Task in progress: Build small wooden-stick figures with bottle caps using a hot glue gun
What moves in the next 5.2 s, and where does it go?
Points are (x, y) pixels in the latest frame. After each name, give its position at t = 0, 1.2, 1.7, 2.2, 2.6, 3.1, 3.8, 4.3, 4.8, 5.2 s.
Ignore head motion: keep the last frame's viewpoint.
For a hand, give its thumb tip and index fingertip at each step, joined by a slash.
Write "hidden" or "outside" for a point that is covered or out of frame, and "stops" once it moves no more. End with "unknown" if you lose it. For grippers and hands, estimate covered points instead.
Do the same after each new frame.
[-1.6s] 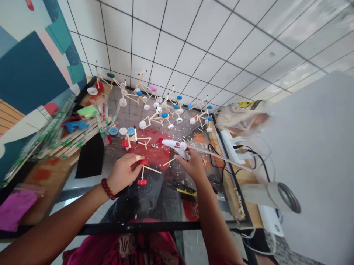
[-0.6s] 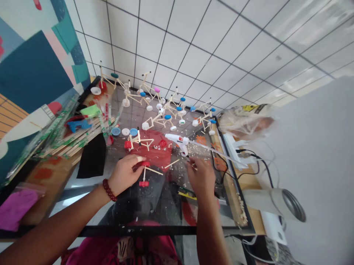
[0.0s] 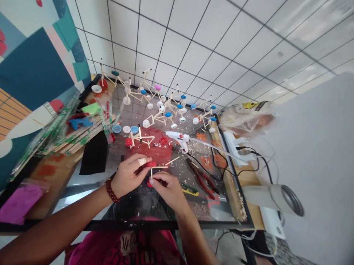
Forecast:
white hot glue gun: (180, 138) (180, 138) (180, 138) (180, 138) (180, 138) (180, 138) (180, 138) (192, 144) (173, 170) (170, 170)
stick axle assembly with two red caps: (152, 174) (154, 170) (156, 171) (155, 173) (156, 174) (149, 170) (148, 165) stops
left hand: (149, 167)/(153, 160) (152, 171)/(152, 157) (154, 171)/(151, 152) (156, 174)/(148, 149) (156, 174)/(150, 150) (154, 169)/(145, 147) (150, 165)/(148, 149) (146, 178)/(149, 149) (144, 177)/(138, 144) (144, 177)/(137, 144)
right hand: (152, 179)/(148, 180) (154, 178)/(148, 180) (150, 175)/(146, 176) (152, 180)/(150, 179) (154, 178)/(152, 179) (170, 170)/(166, 173) (186, 163)/(188, 154) (187, 151)/(187, 147) (175, 177)/(172, 169) (174, 177)/(171, 170)

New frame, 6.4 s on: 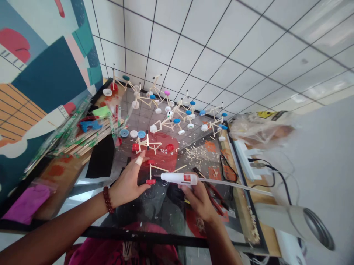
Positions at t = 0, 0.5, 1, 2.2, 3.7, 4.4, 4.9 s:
white hot glue gun: (182, 179) (178, 177) (177, 178) (196, 158) (189, 142) stops
short wooden stick: (180, 168) (180, 168) (180, 168) (180, 168) (159, 176) stops
right hand: (184, 185)/(180, 178) (180, 183)/(178, 177) (179, 184)/(176, 177) (194, 165)/(192, 160) (170, 177)/(164, 176) (172, 176)/(170, 174) (172, 176)/(172, 177)

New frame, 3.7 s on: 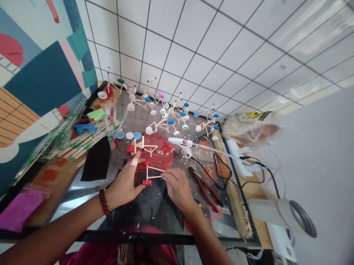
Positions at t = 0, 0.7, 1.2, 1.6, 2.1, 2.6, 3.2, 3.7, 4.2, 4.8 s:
left hand: (145, 181)/(140, 151) (144, 181)/(140, 150) (144, 183)/(142, 152) (145, 183)/(142, 151) (145, 183)/(143, 151) (147, 183)/(143, 151) (146, 182)/(143, 152) (145, 183)/(143, 152) (143, 180)/(144, 156) (139, 157)/(130, 128)
right hand: (166, 177)/(161, 177) (168, 177)/(166, 174) (168, 176)/(168, 178) (168, 175)/(167, 177) (164, 178)/(163, 174) (161, 177)/(157, 177) (168, 176)/(169, 172) (168, 174)/(169, 172) (174, 174)/(173, 174) (158, 155)/(157, 146)

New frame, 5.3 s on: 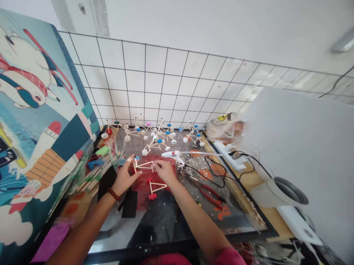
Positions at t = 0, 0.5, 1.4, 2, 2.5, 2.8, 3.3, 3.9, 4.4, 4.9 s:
stick bicycle frame with one red cap: (143, 166) (141, 168) (144, 169) (153, 167) (134, 166) (148, 173) (155, 182) (154, 173) (147, 167) (150, 169)
left hand: (141, 171)/(135, 156) (138, 171)/(135, 161) (142, 168)/(143, 152) (149, 166)/(152, 164) (139, 154)/(131, 136) (149, 165)/(144, 143) (153, 172)/(152, 151) (155, 166)/(157, 148) (137, 157)/(133, 144) (138, 176)/(137, 160)
right hand: (154, 164)/(152, 169) (154, 163)/(152, 166) (152, 167)/(148, 169) (161, 159)/(158, 161) (196, 178)/(195, 176) (170, 171)/(166, 171) (169, 164)/(170, 172) (167, 177)/(167, 166) (160, 165)/(159, 167) (160, 170)/(159, 173)

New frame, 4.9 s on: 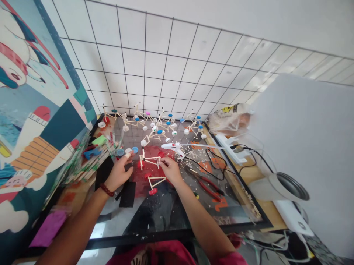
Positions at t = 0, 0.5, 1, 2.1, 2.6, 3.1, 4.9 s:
stick bicycle frame with one red cap: (149, 160) (149, 159) (138, 150) (139, 172) (139, 172) (139, 171) (145, 161)
left hand: (136, 167)/(135, 151) (139, 168)/(139, 160) (132, 162)/(132, 158) (146, 176)/(145, 167) (146, 179)/(145, 170) (146, 175)/(144, 163) (140, 168)/(134, 150)
right hand: (159, 162)/(158, 164) (157, 164)/(156, 161) (154, 162)/(153, 158) (142, 176)/(143, 169) (142, 179)/(144, 171) (143, 176)/(145, 162) (154, 166)/(152, 166)

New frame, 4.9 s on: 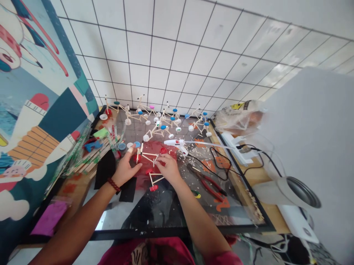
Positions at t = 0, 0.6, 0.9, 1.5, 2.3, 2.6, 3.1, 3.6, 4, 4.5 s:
left hand: (141, 163)/(135, 144) (142, 164)/(136, 145) (141, 167)/(137, 146) (143, 165)/(136, 145) (141, 162)/(140, 150) (140, 161)/(137, 148) stops
right hand: (156, 162)/(154, 162) (157, 160)/(155, 161) (159, 159)/(158, 160) (159, 160)/(158, 161) (158, 160)/(156, 160) (169, 166)/(167, 167) (163, 181)/(159, 180) (162, 179)/(158, 180) (162, 180)/(156, 179) (165, 182)/(152, 182)

